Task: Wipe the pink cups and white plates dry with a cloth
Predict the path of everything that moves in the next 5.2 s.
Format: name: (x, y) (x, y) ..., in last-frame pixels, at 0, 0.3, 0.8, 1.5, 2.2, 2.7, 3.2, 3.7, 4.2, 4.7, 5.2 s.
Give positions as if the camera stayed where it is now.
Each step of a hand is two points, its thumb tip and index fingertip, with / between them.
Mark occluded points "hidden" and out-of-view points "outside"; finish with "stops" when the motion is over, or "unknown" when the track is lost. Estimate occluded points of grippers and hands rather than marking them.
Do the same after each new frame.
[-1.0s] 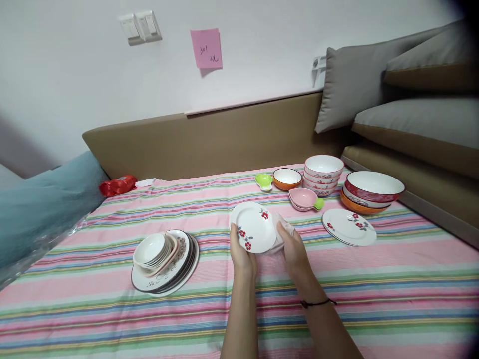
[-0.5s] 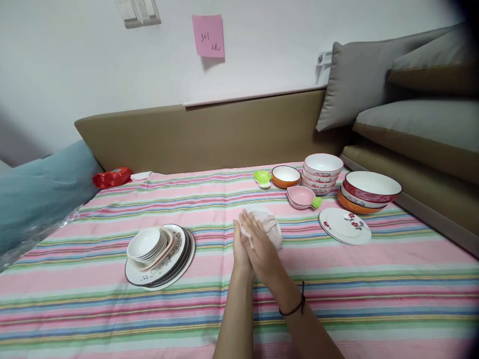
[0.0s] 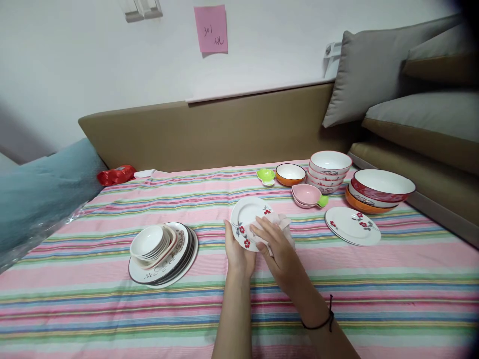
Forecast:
small white plate with red flowers: (252, 222) (236, 222) (251, 219) (258, 228) (262, 228) (234, 217) (234, 217) (249, 219) (244, 218) (249, 220) (255, 226)
pale pink cloth: (278, 228) (255, 233) (257, 226) (273, 208) (273, 214) (263, 224) (255, 231) (262, 224) (263, 217) (257, 224) (270, 214)
left hand: (227, 218)/(247, 208) (214, 220)/(232, 209) (233, 215)/(253, 210) (240, 218)/(250, 213) (246, 217)/(258, 211) (215, 221)/(228, 209) (214, 221)/(230, 208) (228, 218)/(248, 210) (220, 218)/(235, 207) (224, 219)/(249, 211) (237, 217)/(246, 208)
right hand: (255, 243)/(248, 225) (247, 251)/(235, 232) (246, 240)/(241, 216) (274, 215)/(272, 197) (264, 220)/(260, 201) (252, 240)/(243, 223) (252, 246)/(238, 234) (248, 240)/(237, 221) (266, 233)/(259, 212) (247, 244)/(233, 228) (259, 226)/(263, 203)

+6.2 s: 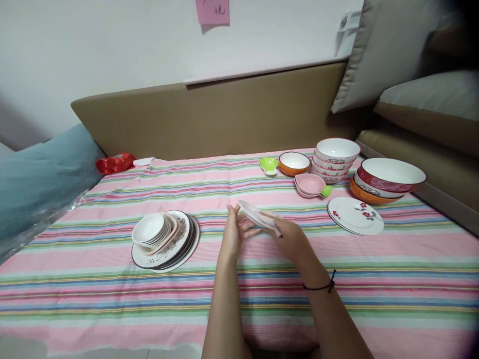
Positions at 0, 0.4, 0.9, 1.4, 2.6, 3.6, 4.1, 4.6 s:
small white plate with red flowers: (257, 216) (261, 215) (243, 210) (258, 214) (232, 204) (230, 205) (252, 217) (244, 213)
pale pink cloth: (266, 216) (279, 242) (283, 229) (264, 205) (253, 217) (251, 214) (256, 215) (263, 207)
left hand: (232, 204)/(247, 201) (243, 203)/(251, 200) (230, 204)/(236, 199) (243, 205)/(254, 201) (213, 211)/(222, 198) (208, 208)/(218, 196) (223, 205)/(251, 201) (226, 207)/(236, 200)
right hand: (267, 227)/(260, 219) (280, 210)/(277, 212) (291, 208)/(286, 213) (253, 220)/(250, 200) (246, 235)/(233, 218) (250, 223)/(245, 202) (246, 224)/(235, 208) (261, 216)/(258, 195)

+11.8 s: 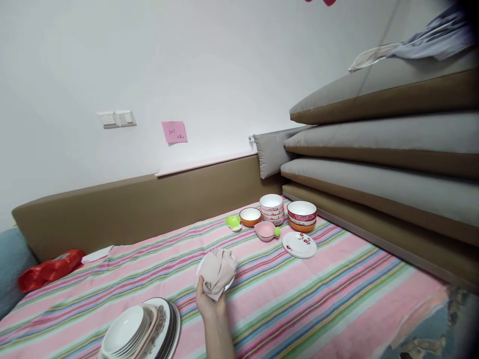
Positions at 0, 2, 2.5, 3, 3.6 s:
pale pink cloth: (219, 270) (218, 272) (219, 276) (226, 275) (231, 274)
left hand: (205, 276)/(201, 265) (206, 278)/(202, 268) (206, 279)/(205, 270) (211, 277)/(211, 267) (209, 276)/(223, 261)

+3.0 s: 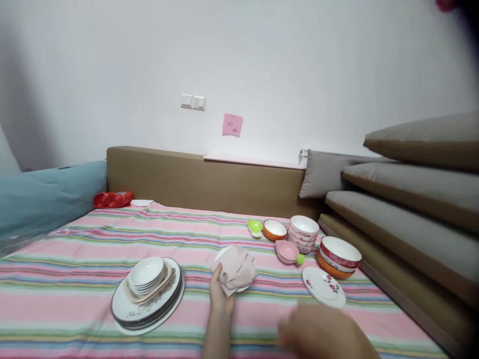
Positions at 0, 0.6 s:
left hand: (225, 264)/(226, 254) (223, 262)/(239, 255)

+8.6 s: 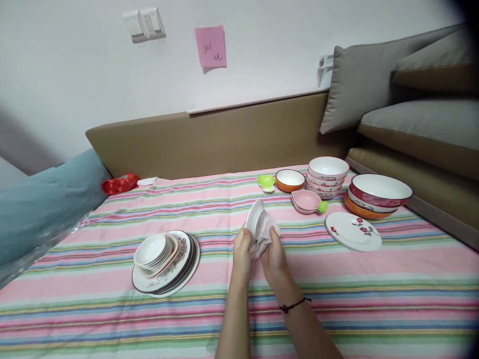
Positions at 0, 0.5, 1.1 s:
small white plate with red flowers: (254, 223) (244, 224) (250, 229)
pale pink cloth: (264, 234) (250, 228) (270, 215)
left hand: (245, 226)/(255, 221) (217, 231)/(240, 217) (231, 226)/(239, 218)
right hand: (270, 224)/(256, 221) (240, 249)/(226, 234) (268, 220)/(267, 204)

